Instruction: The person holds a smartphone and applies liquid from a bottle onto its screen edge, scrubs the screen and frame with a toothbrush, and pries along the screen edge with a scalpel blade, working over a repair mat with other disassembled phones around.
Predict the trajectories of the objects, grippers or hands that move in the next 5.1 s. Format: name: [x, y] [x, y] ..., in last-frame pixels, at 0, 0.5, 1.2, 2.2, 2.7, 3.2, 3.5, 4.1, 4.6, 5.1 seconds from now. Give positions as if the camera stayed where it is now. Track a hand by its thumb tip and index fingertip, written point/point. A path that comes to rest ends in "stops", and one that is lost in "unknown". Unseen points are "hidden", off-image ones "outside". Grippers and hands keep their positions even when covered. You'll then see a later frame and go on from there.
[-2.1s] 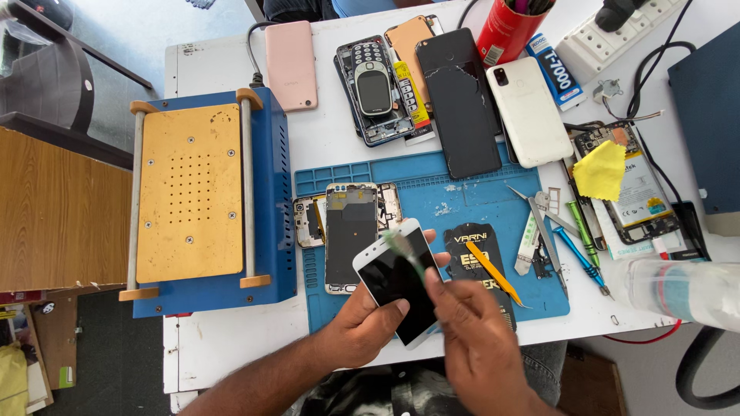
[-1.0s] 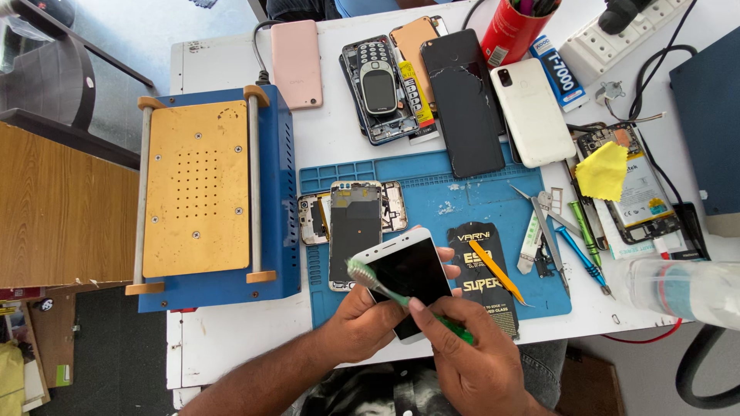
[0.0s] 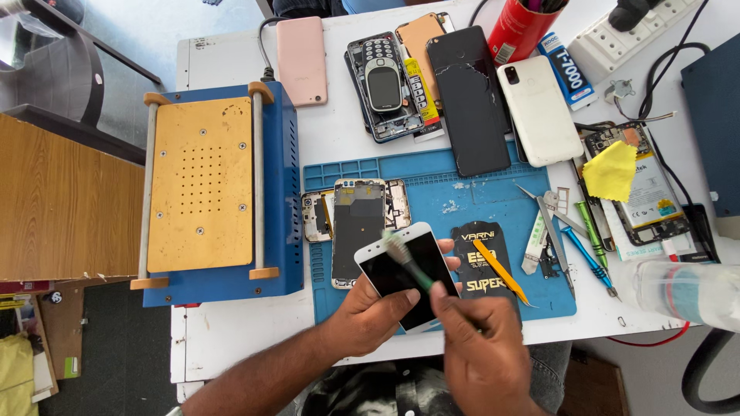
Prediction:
white smartphone screen assembly: [408, 278] [412, 276] [408, 275] [410, 277] [410, 281] [413, 287] [412, 287] [419, 279] [426, 273] [428, 300]
green toothbrush: [428, 283] [442, 279] [443, 273] [445, 282] [520, 265] [506, 269] [493, 274] [414, 296] [466, 277] [493, 267]
left hand: [415, 292]/[433, 249] [416, 291]/[436, 243] [410, 289]/[426, 238] [412, 290]/[435, 247] [410, 288]/[440, 249] [412, 292]/[443, 255] [412, 293]/[443, 254] [417, 288]/[447, 256] [421, 264]/[408, 203] [419, 274]/[434, 265]
right hand: [448, 319]/[436, 290] [454, 309]/[443, 283] [462, 311]/[455, 278] [453, 318]/[445, 284] [536, 291]/[539, 256] [528, 293]/[529, 259] [517, 296]/[515, 263] [456, 319]/[451, 290] [447, 299]/[460, 267] [521, 280]/[510, 247]

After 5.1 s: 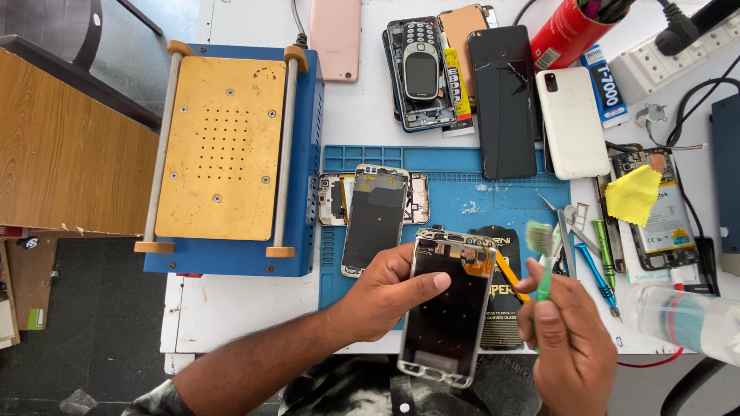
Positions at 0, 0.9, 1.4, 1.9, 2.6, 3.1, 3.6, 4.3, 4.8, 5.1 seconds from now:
white smartphone screen assembly: [446, 306] [434, 318] [426, 326] [441, 315] [439, 306] [429, 294] [431, 294] [446, 326] [456, 354] [446, 349]
green toothbrush: [542, 289] [570, 255] [527, 273] stops
silver metal scalpel: [568, 250] [568, 250] [568, 250] [607, 263] [456, 289] [455, 282] [456, 282] [484, 292] [621, 278] [594, 271]
left hand: [440, 278]/[454, 271] [433, 276]/[448, 271] [427, 283]/[446, 274] [444, 277]/[444, 216] [453, 291]/[451, 297] [433, 265]/[438, 280] [435, 269]/[437, 282] [470, 324]/[470, 314] [472, 326]/[495, 262] [472, 314]/[487, 246]
right hand: [543, 298]/[534, 263] [560, 275]/[575, 251] [602, 267]/[605, 257] [593, 266]/[589, 265] [494, 329]/[492, 306] [560, 332]/[556, 315] [507, 335]/[512, 320] [503, 328]/[502, 310] [592, 297]/[622, 259] [545, 287]/[594, 246]

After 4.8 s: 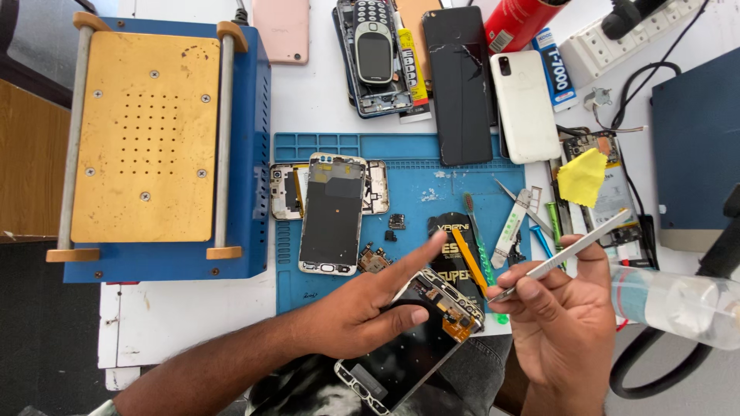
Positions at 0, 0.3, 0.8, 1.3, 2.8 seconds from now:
white smartphone screen assembly: [410, 341] [401, 337] [394, 332] [392, 333] [393, 339]
silver metal scalpel: [560, 257] [531, 250] [508, 241] [502, 238] [508, 245]
left hand: [426, 312]/[448, 247] [425, 300]/[440, 231] [419, 285]/[437, 234] [418, 286]/[437, 238] [425, 292]/[443, 246]
right hand: [538, 276]/[566, 237] [495, 269]/[541, 225] [480, 264]/[525, 222] [475, 261]/[516, 221] [481, 274]/[510, 226]

